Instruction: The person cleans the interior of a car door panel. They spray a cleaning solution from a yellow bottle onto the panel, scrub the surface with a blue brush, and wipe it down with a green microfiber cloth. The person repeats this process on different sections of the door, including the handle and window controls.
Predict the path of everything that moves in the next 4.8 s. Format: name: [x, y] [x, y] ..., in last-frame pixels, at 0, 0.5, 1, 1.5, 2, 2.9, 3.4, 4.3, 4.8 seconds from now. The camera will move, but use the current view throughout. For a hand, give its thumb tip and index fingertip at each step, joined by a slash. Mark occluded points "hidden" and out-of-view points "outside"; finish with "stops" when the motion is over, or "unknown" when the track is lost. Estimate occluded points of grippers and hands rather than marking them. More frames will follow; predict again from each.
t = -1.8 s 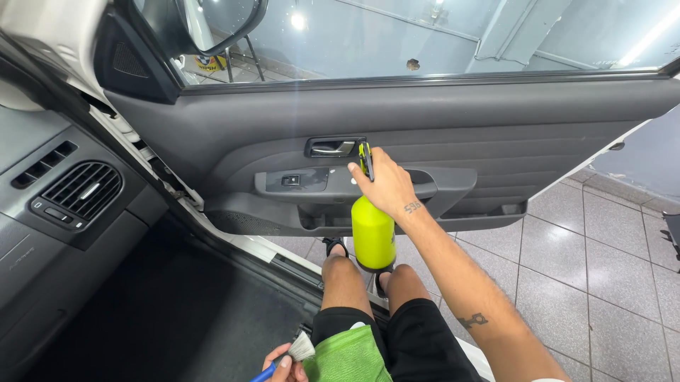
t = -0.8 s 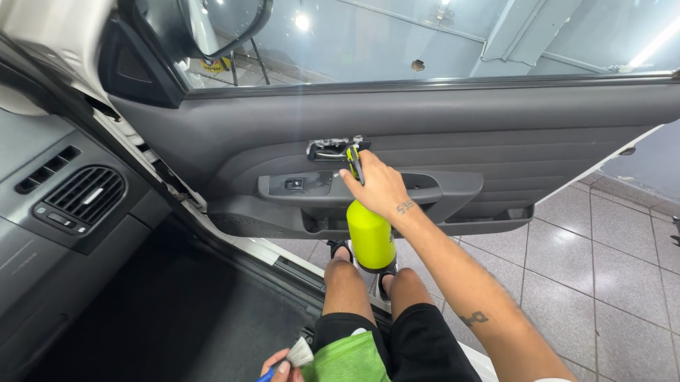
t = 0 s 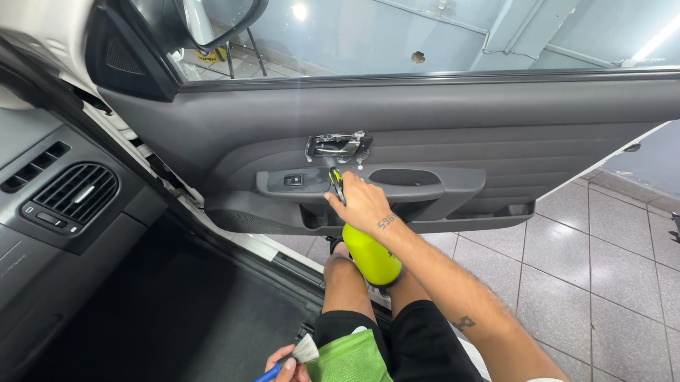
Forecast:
yellow spray bottle: [367, 244] [397, 251] [416, 252] [409, 252] [408, 255] [410, 252] stops
blue detailing brush: [280, 366] [281, 324] [334, 202] [333, 203] [357, 184] [364, 185] [342, 189] [328, 163] [304, 182]
left hand: [292, 361]/[294, 350] [302, 296]/[310, 286] [325, 181]/[328, 186] [329, 181]/[328, 188] [365, 161]/[368, 156] [370, 162]/[374, 160] [346, 165]/[349, 163] [328, 147]/[323, 147] [315, 162]/[306, 161]
right hand: [327, 194]/[346, 191] [360, 198]/[380, 204] [417, 219]/[414, 208] [415, 228]/[406, 212] [411, 230]/[403, 211] [417, 224]/[410, 210] [412, 225]/[406, 211] [419, 223]/[414, 211] [415, 225]/[411, 209]

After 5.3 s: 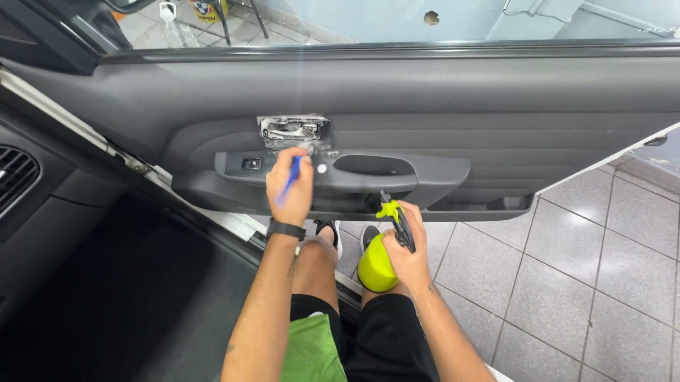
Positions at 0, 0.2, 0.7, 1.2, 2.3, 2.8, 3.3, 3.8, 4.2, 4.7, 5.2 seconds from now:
yellow spray bottle: [379, 258] [370, 269] [389, 269] [389, 265] [390, 265] [394, 270] [392, 271] [394, 274] [392, 271] stops
blue detailing brush: [292, 176] [370, 190] [406, 229] [409, 228] [412, 232] [417, 238] [415, 240] [419, 242] [416, 240] stops
green microfiber cloth: [312, 350] [312, 350] outside [191, 230] [275, 162] [256, 164] [247, 165] [254, 165] [280, 164] [225, 155] [258, 145]
left hand: [306, 158]/[304, 154] [365, 210]/[347, 208] [311, 365]/[310, 344] [204, 225]/[190, 214] [306, 165]/[306, 156] [290, 160]/[284, 149] [285, 156]/[274, 162] [280, 162]/[279, 148] [316, 163]/[318, 148] [242, 155]/[237, 142] [279, 134]/[272, 121]
right hand: [390, 234]/[385, 211] [373, 258]/[362, 235] [403, 245]/[399, 221] [406, 246]/[400, 244] [405, 260]/[398, 242] [414, 260]/[411, 265] [415, 263]/[404, 244] [419, 265]/[409, 246] [414, 264]/[403, 240] [413, 265]/[401, 235] [410, 264]/[399, 247]

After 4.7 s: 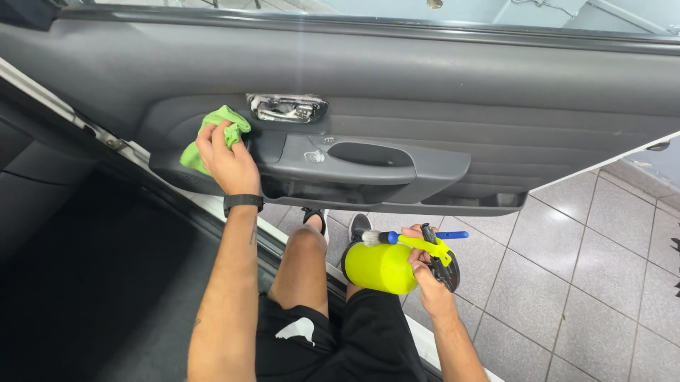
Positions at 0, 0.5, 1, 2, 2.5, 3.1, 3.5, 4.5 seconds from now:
green microfiber cloth: [216, 137] [251, 127] [239, 127] [256, 127] [262, 128] [257, 122] [264, 145] [382, 155]
left hand: [234, 138]/[229, 123] [276, 117]/[269, 102] [288, 114]/[277, 101] [307, 122]/[297, 101] [311, 125]/[311, 105] [319, 120]/[310, 102] [294, 151]/[305, 148] [364, 134]/[372, 120]
right hand: [411, 265]/[401, 233] [408, 264]/[398, 245] [411, 261]/[401, 250] [412, 261]/[402, 248] [407, 251]/[401, 251] [403, 252]/[399, 250] [418, 251]/[411, 251] [401, 266]/[398, 258]

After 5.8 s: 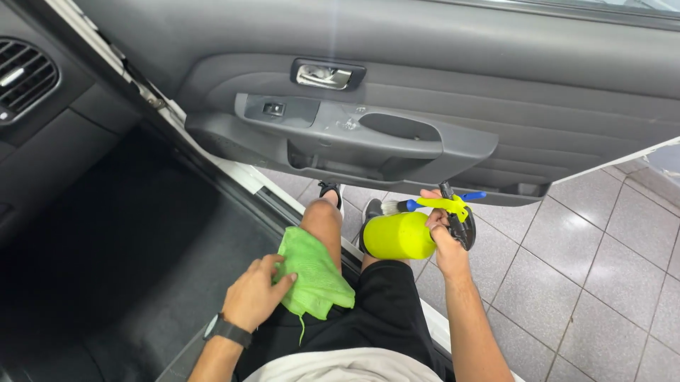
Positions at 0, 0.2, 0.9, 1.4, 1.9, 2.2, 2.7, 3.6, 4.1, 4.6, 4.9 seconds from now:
green microfiber cloth: [311, 276] [310, 277] [311, 275] [307, 279] [309, 272] [309, 272] [320, 277] [277, 79] [276, 98] [279, 95] [282, 90]
left hand: [292, 276]/[282, 261] [281, 273]/[284, 259] [275, 267]/[282, 259] [253, 273]/[259, 270] [327, 288]/[330, 284] [327, 292]/[331, 286] [312, 260]/[314, 250] [295, 78]/[284, 73] [308, 95]/[299, 71] [325, 103]/[313, 70] [315, 102]/[313, 80]
right hand: [435, 220]/[423, 209] [433, 217]/[424, 210] [434, 217]/[428, 203] [436, 220]/[427, 204] [440, 216]/[434, 198] [433, 215]/[429, 198] [433, 225]/[429, 192] [424, 229]/[419, 198] [417, 230]/[407, 204] [421, 228]/[414, 219] [428, 222]/[423, 213]

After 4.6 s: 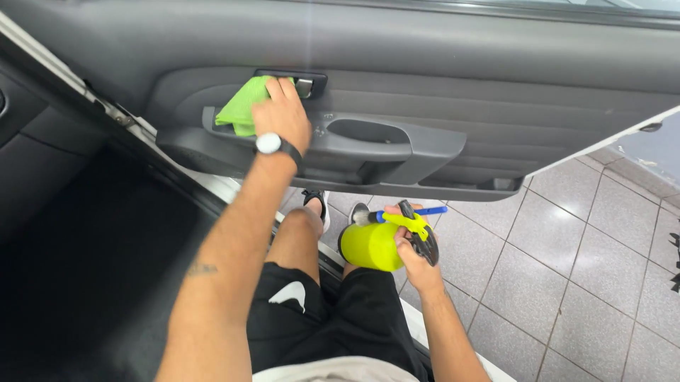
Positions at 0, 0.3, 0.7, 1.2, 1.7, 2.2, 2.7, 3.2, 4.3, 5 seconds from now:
yellow spray bottle: [378, 245] [386, 246] [376, 245] [382, 249] [367, 251] [384, 252] [393, 247] [390, 247] stops
blue detailing brush: [401, 214] [406, 210] [389, 213] [396, 215] [375, 216] [400, 220] [414, 215] stops
green microfiber cloth: [248, 106] [250, 101] [265, 104] [252, 103] [258, 99] [249, 102] [256, 108] [248, 97] [233, 127] [227, 111]
left hand: [295, 112]/[280, 80] [286, 112]/[282, 90] [304, 125]/[291, 86] [280, 111]/[273, 89] [271, 109]/[280, 96] [275, 121]/[272, 97] [276, 103]/[276, 91] [265, 113]/[269, 93] [238, 129]/[225, 121] [252, 118]/[248, 106]
right hand: [392, 233]/[386, 225] [396, 227]/[392, 218] [384, 238]/[373, 221] [391, 241]/[380, 222] [369, 243]/[362, 216] [397, 242]/[384, 219] [407, 233]/[401, 224] [407, 235]/[404, 231] [405, 230]/[397, 216] [408, 228]/[403, 228]

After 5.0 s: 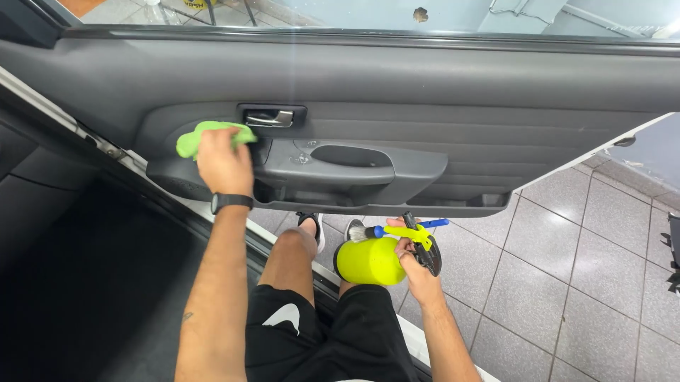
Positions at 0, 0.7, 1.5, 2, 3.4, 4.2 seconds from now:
green microfiber cloth: [215, 138] [230, 140] [247, 144] [278, 298] [233, 152] [241, 154]
left hand: [239, 143]/[235, 132] [269, 139]/[264, 130] [255, 134]/[243, 120] [228, 224]/[233, 225] [254, 137]/[245, 122] [269, 135]/[274, 126]
right hand: [395, 245]/[390, 245] [392, 247]/[388, 244] [393, 243]/[390, 241] [399, 242]/[397, 247] [385, 248]/[383, 243] [390, 253]/[378, 232]

